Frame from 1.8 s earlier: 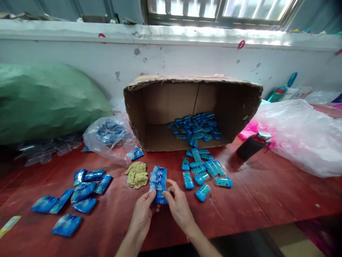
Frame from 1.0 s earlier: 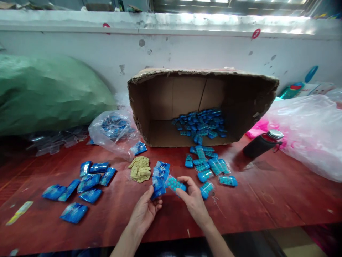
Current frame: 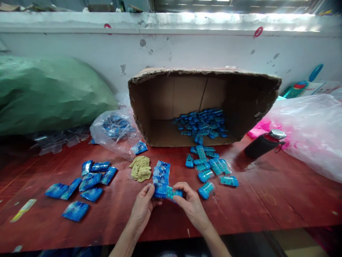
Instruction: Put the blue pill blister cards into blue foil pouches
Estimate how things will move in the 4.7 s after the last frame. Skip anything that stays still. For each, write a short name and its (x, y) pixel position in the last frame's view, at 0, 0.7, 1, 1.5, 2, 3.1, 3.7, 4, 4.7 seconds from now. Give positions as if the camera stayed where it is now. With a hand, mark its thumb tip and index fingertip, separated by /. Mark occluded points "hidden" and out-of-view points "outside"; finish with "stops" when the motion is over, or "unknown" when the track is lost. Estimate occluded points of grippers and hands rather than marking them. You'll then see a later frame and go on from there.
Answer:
blue pill blister card: (173, 193) (167, 195) (165, 198) (171, 194) (171, 195) (173, 200) (173, 200) (173, 200) (169, 201)
left hand: (157, 186)/(156, 188) (162, 186)/(162, 185) (160, 188)/(165, 183) (162, 186)/(166, 185) (163, 186)/(166, 185) (169, 194)/(174, 189) (170, 196)/(173, 191) (170, 195)/(174, 193) (165, 193)/(169, 192)
right hand: (174, 196)/(174, 191) (168, 201)/(165, 191) (171, 200)/(170, 184) (174, 197)/(172, 192) (173, 199)/(171, 194) (175, 202)/(173, 183) (176, 204)/(171, 185) (175, 203)/(170, 187) (172, 205)/(168, 193)

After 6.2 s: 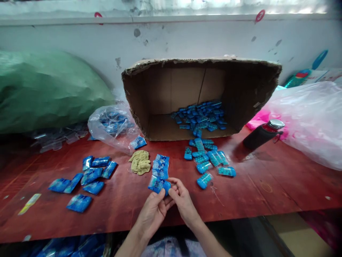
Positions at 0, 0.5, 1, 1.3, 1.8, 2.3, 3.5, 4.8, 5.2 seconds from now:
blue foil pouch: (159, 186) (156, 186) (103, 168) stops
blue foil pouch: hidden hidden hidden hidden (159, 172) (158, 182) stops
blue pill blister card: (205, 180) (205, 180) (205, 180) (205, 180) (205, 180) (205, 180) (204, 181) (172, 188) (173, 188)
left hand: (166, 187)/(170, 185) (162, 190)/(168, 188) (128, 169)/(123, 159) (136, 170)/(138, 161) (149, 183)/(144, 175) (156, 181)/(157, 182) (155, 182)/(156, 187) (154, 182)/(156, 185) (158, 181)/(161, 183)
right hand: (169, 190)/(167, 181) (162, 195)/(160, 186) (147, 172)/(146, 163) (146, 168)/(141, 167) (167, 175)/(166, 179) (161, 182)/(161, 178) (201, 178)/(206, 173) (173, 189)/(167, 183) (170, 189)/(170, 184)

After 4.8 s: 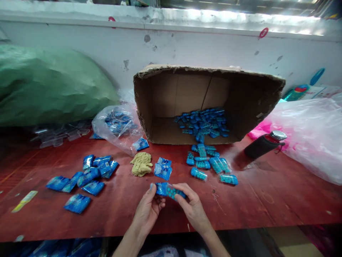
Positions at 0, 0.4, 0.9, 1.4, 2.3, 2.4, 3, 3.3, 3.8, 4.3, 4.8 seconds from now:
blue foil pouch: (161, 189) (162, 187) (160, 189) (166, 193) (166, 190) (167, 190) (169, 191) (168, 191) (169, 186) (169, 183) (168, 188)
blue pill blister card: (176, 193) (175, 193) (169, 197) (173, 200) (172, 195) (173, 195) (176, 197) hidden hidden hidden hidden
left hand: (157, 185)/(159, 189) (161, 184)/(163, 187) (162, 187)/(166, 183) (169, 193)/(173, 186) (168, 187)/(170, 184) (168, 187)/(171, 184) (171, 189)/(173, 187) (166, 187)/(168, 190) (151, 171)/(143, 160) (170, 183)/(171, 185) (164, 181)/(164, 178)
right hand: (177, 194)/(172, 188) (173, 194)/(173, 188) (172, 200)/(173, 182) (174, 205)/(171, 180) (174, 198)/(175, 184) (174, 198)/(176, 183) (175, 200)/(176, 181) (177, 193)/(178, 181) (178, 187)/(176, 182) (177, 187)/(177, 182) (175, 193)/(174, 183)

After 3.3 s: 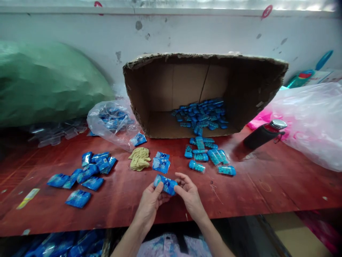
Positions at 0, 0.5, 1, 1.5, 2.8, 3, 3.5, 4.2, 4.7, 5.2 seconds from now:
blue foil pouch: (166, 184) (166, 180) (166, 177) (166, 182) (164, 185) (164, 185) (163, 182) (163, 184) (163, 183) (164, 181)
left hand: (162, 181)/(165, 183) (148, 166)/(140, 155) (167, 177)/(168, 179) (161, 175)/(161, 172) (166, 182)/(168, 180) (165, 180)/(167, 181) (167, 180)/(168, 181) (163, 179)/(162, 175) (161, 178)/(162, 174) (161, 178)/(162, 179)
right hand: (174, 186)/(174, 175) (174, 181)/(173, 176) (174, 180)/(173, 175) (172, 186)/(171, 177) (173, 188)/(170, 175) (172, 185)/(171, 176) (169, 190)/(168, 177) stops

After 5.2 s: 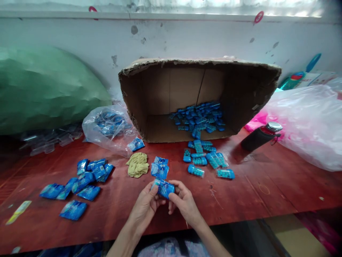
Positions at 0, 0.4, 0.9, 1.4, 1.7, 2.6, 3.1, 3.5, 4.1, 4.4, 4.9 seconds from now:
blue foil pouch: (164, 188) (159, 190) (158, 189) (165, 187) (168, 181) (163, 188) (163, 190) (159, 194) (61, 169) stops
left hand: (160, 186)/(161, 186) (162, 187)/(162, 181) (160, 183)/(166, 187) (140, 166)/(132, 157) (144, 172)/(138, 162) (166, 185)/(170, 186) (167, 187)/(171, 195) (165, 193)/(167, 192) (120, 172)/(109, 164) (138, 171)/(132, 163) (138, 173)/(133, 166)
right hand: (168, 195)/(167, 184) (163, 195)/(163, 194) (165, 192)/(164, 198) (173, 187)/(171, 193) (176, 185)/(173, 190) (166, 192)/(169, 197) (169, 193)/(170, 199) (167, 191)/(170, 190) (136, 172)/(135, 160) (143, 176)/(138, 167) (164, 175)/(161, 174)

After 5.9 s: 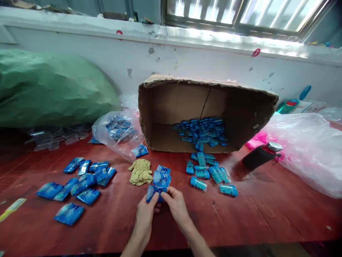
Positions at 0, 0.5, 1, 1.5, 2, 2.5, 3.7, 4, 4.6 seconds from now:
blue foil pouch: (156, 193) (162, 194) (163, 195) (167, 195) (162, 197) (164, 198) (159, 200) (155, 200) (154, 201)
blue pill blister card: (199, 183) (199, 183) (199, 183) (199, 183) (199, 183) (199, 183) (175, 195) (173, 198) (173, 202)
left hand: (158, 191)/(157, 190) (159, 190)/(156, 186) (157, 189)/(156, 188) (146, 164)/(144, 168) (162, 195)/(162, 197) (164, 198)/(164, 202) (155, 198)/(157, 202) (153, 197)/(154, 202) (151, 197)/(152, 203)
right hand: (163, 191)/(162, 193) (168, 191)/(168, 199) (168, 190)/(167, 196) (174, 190)/(172, 196) (168, 193)/(166, 196) (167, 192)/(168, 205) (180, 195)/(181, 184) (177, 203)/(180, 189) (179, 207)/(181, 191)

